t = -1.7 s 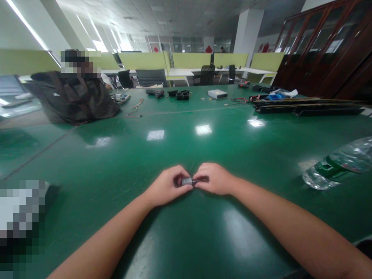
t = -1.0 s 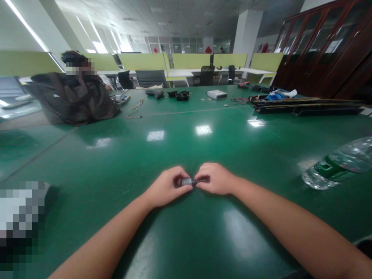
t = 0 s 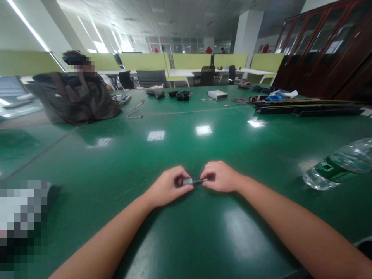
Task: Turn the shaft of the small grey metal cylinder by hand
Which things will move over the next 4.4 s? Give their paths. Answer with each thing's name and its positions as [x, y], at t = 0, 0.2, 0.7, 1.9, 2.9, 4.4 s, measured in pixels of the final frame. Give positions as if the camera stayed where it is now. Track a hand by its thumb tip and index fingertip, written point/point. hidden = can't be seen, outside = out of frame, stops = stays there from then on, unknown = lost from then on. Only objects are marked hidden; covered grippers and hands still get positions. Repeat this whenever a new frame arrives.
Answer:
right hand: [204, 184]/[202, 183] [206, 184]/[203, 182] [209, 183]/[206, 181] [199, 184]/[196, 182] [205, 182]/[202, 181] [195, 184]/[193, 181]

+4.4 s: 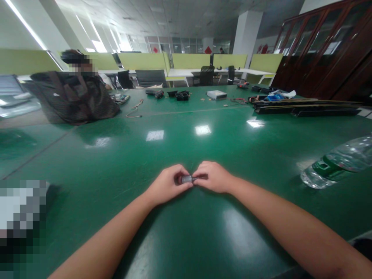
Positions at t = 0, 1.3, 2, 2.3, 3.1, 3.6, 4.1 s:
right hand: [194, 183]/[192, 180] [199, 183]/[195, 181] [204, 182]/[203, 180] [210, 179]/[208, 177] [197, 181]/[196, 178] stops

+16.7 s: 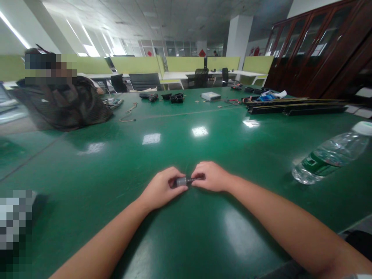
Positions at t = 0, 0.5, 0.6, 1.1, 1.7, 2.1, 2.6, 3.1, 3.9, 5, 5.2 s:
right hand: [193, 185]/[192, 182] [196, 183]/[196, 181] [197, 183]/[197, 180] [209, 175]/[207, 173] [190, 184]/[189, 181] [191, 185]/[188, 181] [193, 184]/[190, 182] [195, 184]/[193, 181] [198, 183]/[197, 181] [193, 185]/[188, 180] [192, 185]/[188, 182]

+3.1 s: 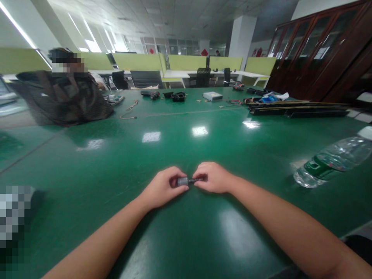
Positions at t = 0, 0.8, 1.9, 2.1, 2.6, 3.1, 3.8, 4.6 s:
right hand: [196, 184]/[194, 182] [199, 184]/[199, 181] [194, 185]/[189, 180] [193, 185]/[189, 182] [192, 186]/[188, 182] [194, 185]/[190, 182] [199, 184]/[195, 182] [209, 179]/[207, 176]

